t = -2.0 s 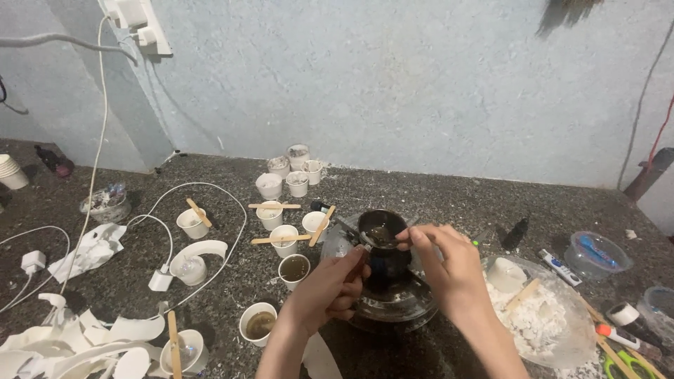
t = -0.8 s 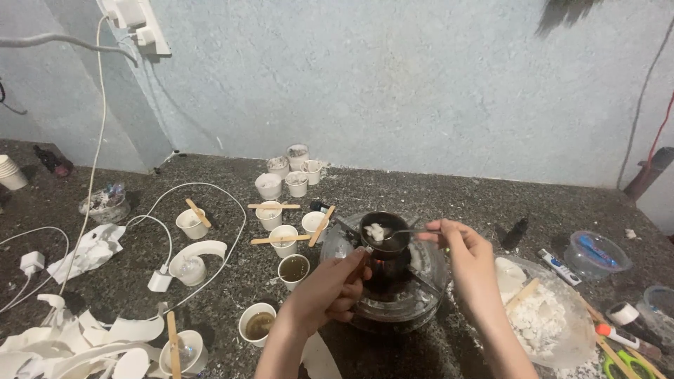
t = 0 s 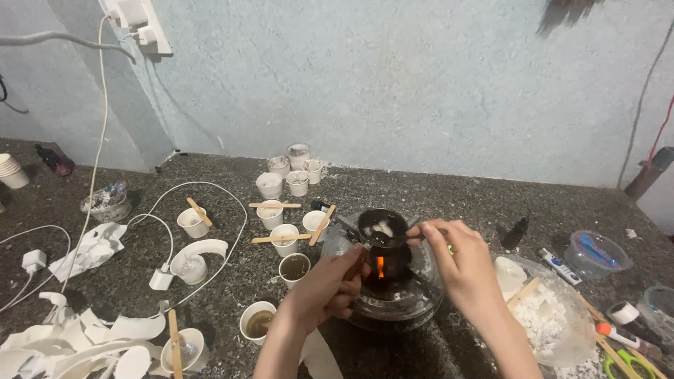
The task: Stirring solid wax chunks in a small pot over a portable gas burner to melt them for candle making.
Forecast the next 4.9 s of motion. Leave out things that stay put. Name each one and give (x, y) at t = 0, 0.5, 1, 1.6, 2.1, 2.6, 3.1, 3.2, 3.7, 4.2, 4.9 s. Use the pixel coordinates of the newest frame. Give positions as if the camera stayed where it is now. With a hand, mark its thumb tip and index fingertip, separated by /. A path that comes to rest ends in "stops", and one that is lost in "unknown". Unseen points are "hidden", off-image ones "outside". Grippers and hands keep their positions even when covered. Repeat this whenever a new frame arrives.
right hand: (426, 230)/(411, 231) (435, 226)/(418, 224) (428, 235)/(415, 232) (424, 236)/(413, 232) (418, 242)/(411, 236) (407, 241)/(397, 232) (433, 225)/(417, 227) (432, 224)/(414, 230) (424, 229)/(410, 225) (435, 226)/(421, 220) (425, 230)/(412, 231)

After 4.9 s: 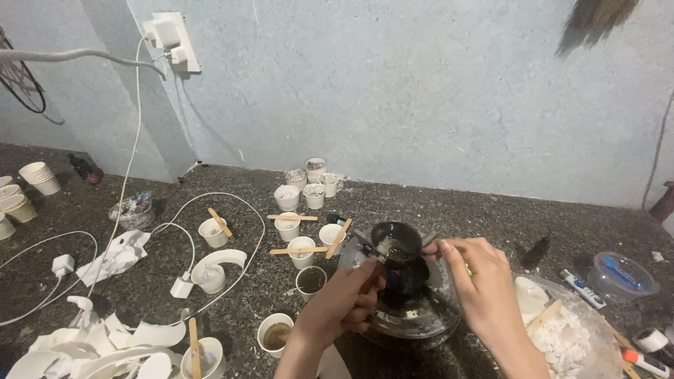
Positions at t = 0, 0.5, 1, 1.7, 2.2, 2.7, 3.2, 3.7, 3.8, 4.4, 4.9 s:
right hand: (444, 247)/(429, 248) (440, 247)/(422, 248) (436, 252)/(423, 252) (438, 255)/(426, 245) (442, 252)/(429, 244) (454, 245)/(436, 242) (449, 246)/(434, 240) (452, 243)/(434, 239) (452, 244)/(434, 239) (440, 245)/(423, 249) (457, 238)/(437, 240)

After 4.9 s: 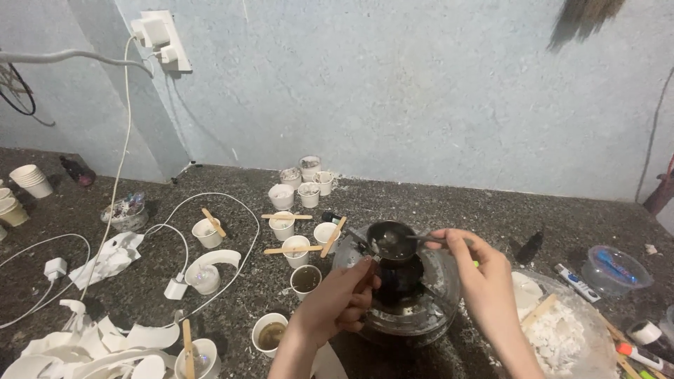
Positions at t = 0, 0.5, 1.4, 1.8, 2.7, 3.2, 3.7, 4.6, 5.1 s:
metal spoon with green handle: (427, 239) (421, 246) (420, 244) (423, 243) (421, 245) (420, 247) (419, 247) (413, 250) (416, 252)
right hand: (450, 234)/(430, 236) (439, 239)/(423, 239) (435, 250)/(426, 240) (440, 248)/(429, 239) (433, 248)/(424, 242) (434, 248)/(424, 243) (433, 249)/(423, 242) (427, 253)/(421, 244) (432, 246)/(416, 247)

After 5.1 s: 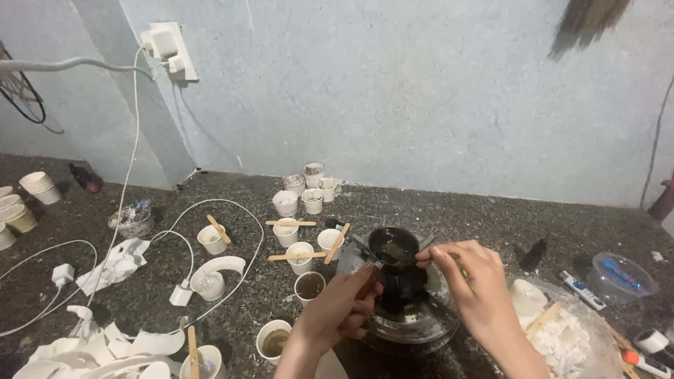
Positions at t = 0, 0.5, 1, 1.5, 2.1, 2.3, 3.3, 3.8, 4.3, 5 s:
right hand: (435, 255)/(420, 255) (441, 255)/(428, 256) (437, 257)/(425, 251) (445, 251)/(430, 252) (441, 250)/(424, 254) (445, 247)/(426, 254) (437, 252)/(423, 248) (447, 251)/(437, 244) stops

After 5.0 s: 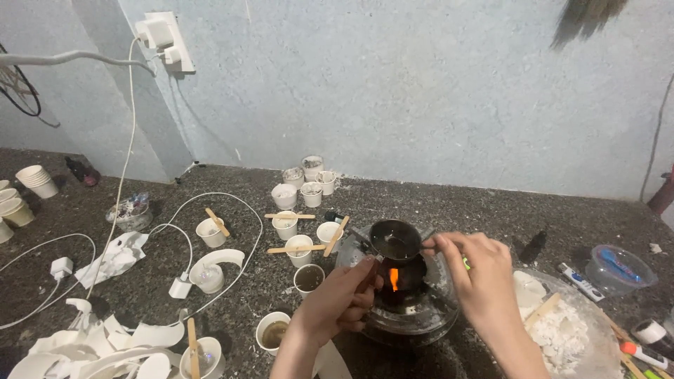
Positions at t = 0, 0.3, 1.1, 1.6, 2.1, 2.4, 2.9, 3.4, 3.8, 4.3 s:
left hand: (372, 253)/(378, 288) (373, 257)/(362, 250) (374, 257)/(366, 269) (372, 253)/(376, 289) stops

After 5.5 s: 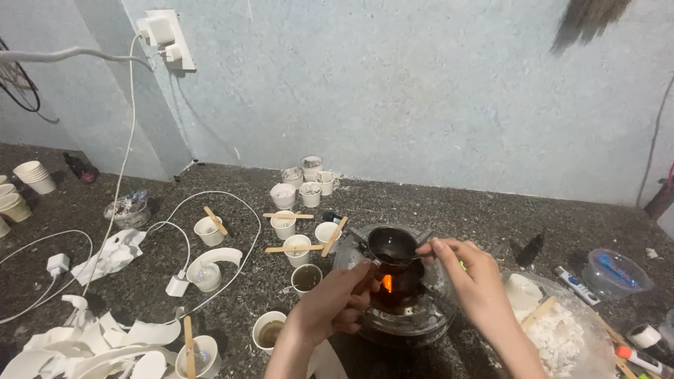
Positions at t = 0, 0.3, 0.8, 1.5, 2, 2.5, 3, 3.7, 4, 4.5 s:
left hand: (368, 257)/(375, 291) (369, 257)/(375, 292) (371, 257)/(375, 291) (372, 256)/(379, 275) (370, 255)/(376, 291) (372, 257)/(376, 279) (372, 255)/(377, 291) (374, 257)/(376, 286) (372, 257)/(373, 275) (374, 258)/(380, 289)
right hand: (435, 244)/(419, 249) (447, 241)/(433, 240) (445, 239)/(427, 247) (448, 236)/(431, 241) (445, 238)/(427, 246) (433, 245)/(417, 250) (444, 246)/(432, 240) (440, 244)/(424, 243) (446, 239)/(426, 248) (439, 242)/(423, 243)

